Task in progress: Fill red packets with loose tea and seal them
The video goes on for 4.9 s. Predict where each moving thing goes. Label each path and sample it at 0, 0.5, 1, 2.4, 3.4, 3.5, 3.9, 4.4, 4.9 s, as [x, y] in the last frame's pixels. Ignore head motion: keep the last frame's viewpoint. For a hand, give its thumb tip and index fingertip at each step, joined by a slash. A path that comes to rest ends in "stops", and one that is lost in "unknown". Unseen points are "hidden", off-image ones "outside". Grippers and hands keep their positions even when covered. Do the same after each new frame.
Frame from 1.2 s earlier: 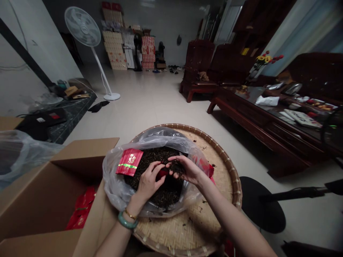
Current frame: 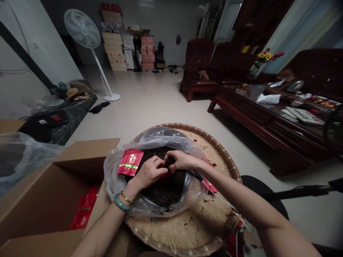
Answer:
left hand: [166, 170]/[167, 172] [165, 170]/[167, 170] [164, 169]/[166, 169] [159, 174]/[162, 174] [161, 175]/[162, 175] [161, 176]/[162, 176] [161, 176]/[162, 176] [159, 178]/[162, 179] [162, 176]/[162, 161]
right hand: [172, 170]/[165, 163] [171, 168]/[166, 165] [167, 160]/[162, 158] [170, 168]/[166, 165] [165, 168]/[163, 168] [167, 164]/[166, 165] [166, 179]/[162, 175] [172, 174]/[169, 176] [165, 175]/[166, 178]

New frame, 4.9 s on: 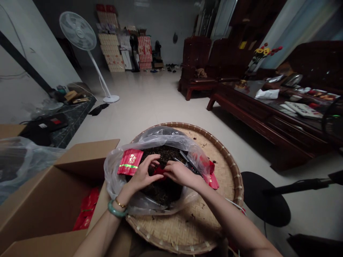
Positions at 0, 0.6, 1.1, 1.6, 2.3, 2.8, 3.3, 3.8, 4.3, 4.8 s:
red tea packet: [159, 173] [163, 171] [162, 177] [163, 176] [163, 176] [164, 176] [163, 174] [163, 177] [166, 182] [164, 179]
left hand: [161, 175]/[161, 160] [169, 179]/[167, 173] [169, 180]/[169, 173] [171, 183]/[167, 179] [166, 165]/[167, 168] [167, 168]/[167, 167] [168, 177]/[170, 170] [167, 181]/[172, 175] [168, 171]/[171, 179] [172, 175]/[171, 172]
right hand: [164, 174]/[165, 177] [168, 175]/[166, 175] [172, 183]/[170, 180] [166, 181]/[170, 181] [166, 165]/[169, 166] [166, 165]/[169, 167] [172, 179]/[168, 174] [165, 185]/[166, 180] [167, 168]/[168, 166] [170, 162]/[170, 163]

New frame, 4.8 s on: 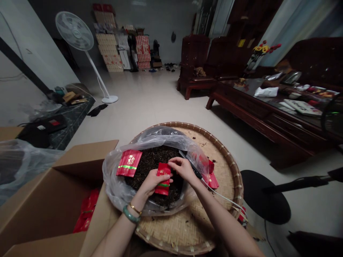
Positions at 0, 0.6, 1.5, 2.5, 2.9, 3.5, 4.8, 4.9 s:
red tea packet: [163, 179] [161, 178] [165, 180] [163, 181] [163, 178] [163, 177] [93, 182] [86, 183]
black handheld heat sealer: [192, 166] [186, 161] [177, 161] [174, 166] [177, 162] [183, 160] [187, 168] [187, 168]
left hand: [171, 176]/[170, 173] [169, 175]/[168, 171] [174, 181]/[172, 177] [167, 169]/[171, 173] [160, 162]/[170, 170] [161, 163]/[169, 170] unknown
right hand: [169, 162]/[169, 163] [182, 165]/[181, 155] [173, 164]/[171, 160] [170, 169]/[168, 164] [172, 167]/[169, 161] [177, 163]/[177, 156] [151, 164]/[151, 156] [146, 166]/[145, 155]

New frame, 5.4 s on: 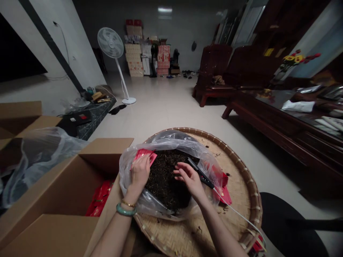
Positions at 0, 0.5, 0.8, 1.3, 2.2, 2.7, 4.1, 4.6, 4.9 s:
red tea packet: [146, 156] [176, 175] [177, 177] [179, 179] [181, 173] [178, 178] [163, 172] stops
handful of loose tea leaves: hidden hidden hidden hidden hidden hidden hidden [177, 158] [185, 163]
left hand: [150, 159]/[153, 157] [173, 172]/[176, 170] [174, 172]/[176, 171] [178, 177]/[177, 170] [176, 176]/[177, 172] [173, 172]/[175, 170] [166, 175]/[163, 166] stops
right hand: [179, 169]/[178, 164] [182, 172]/[181, 161] [184, 170]/[182, 162] [192, 170]/[186, 163] [188, 176]/[184, 175] [186, 182]/[179, 176] [172, 163]/[166, 157] [175, 159]/[173, 155] [184, 158]/[185, 153]

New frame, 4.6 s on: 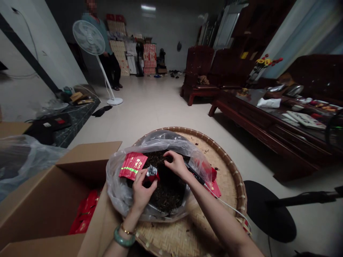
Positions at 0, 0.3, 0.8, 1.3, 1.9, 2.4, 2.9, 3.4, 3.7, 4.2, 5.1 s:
red tea packet: [152, 175] [154, 175] [158, 178] [161, 178] [164, 177] [162, 178] [162, 179] [160, 181] [159, 182] [163, 182] [159, 185]
handful of loose tea leaves: [168, 159] [176, 164] [177, 167] [176, 170] [175, 171] [170, 172] hidden hidden hidden hidden hidden
left hand: [155, 177]/[152, 170] [156, 178]/[154, 170] [160, 181]/[157, 171] [161, 181]/[160, 170] [164, 182]/[164, 170] [164, 182]/[163, 170] [165, 180]/[162, 168] [156, 178]/[160, 172] [154, 176]/[159, 173] [158, 174]/[163, 171] [161, 188]/[164, 180]
right hand: [166, 161]/[163, 157] [175, 159]/[176, 153] [178, 157]/[175, 160] [176, 162]/[171, 161] [169, 162]/[168, 167] [167, 167]/[164, 167] [167, 172]/[161, 169] [173, 184]/[170, 175] [175, 183]/[173, 180] [171, 174]/[168, 171] [166, 192]/[163, 190]

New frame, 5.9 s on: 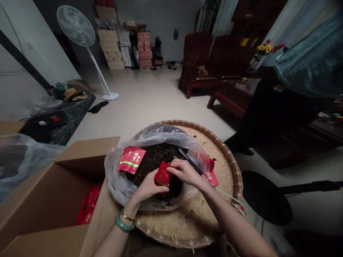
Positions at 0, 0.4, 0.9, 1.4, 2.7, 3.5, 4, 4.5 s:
red tea packet: [163, 175] [164, 174] [159, 182] [160, 184] [165, 185] stops
black handheld heat sealer: [191, 163] [191, 163] [191, 163] [191, 163] [191, 163] [189, 161] [186, 162] [176, 169]
left hand: [169, 189]/[168, 174] [167, 186]/[167, 176] [165, 183]/[167, 181] [165, 185]/[169, 183] [168, 174]/[169, 174] [173, 179]/[171, 174] [172, 180]/[170, 176] [175, 184]/[173, 181]
right hand: [166, 169]/[170, 177] [167, 172]/[168, 172] [170, 188]/[165, 183] [167, 191]/[164, 187] [167, 171]/[170, 174] [179, 163]/[179, 156] [182, 170]/[181, 157] [174, 173]/[171, 166]

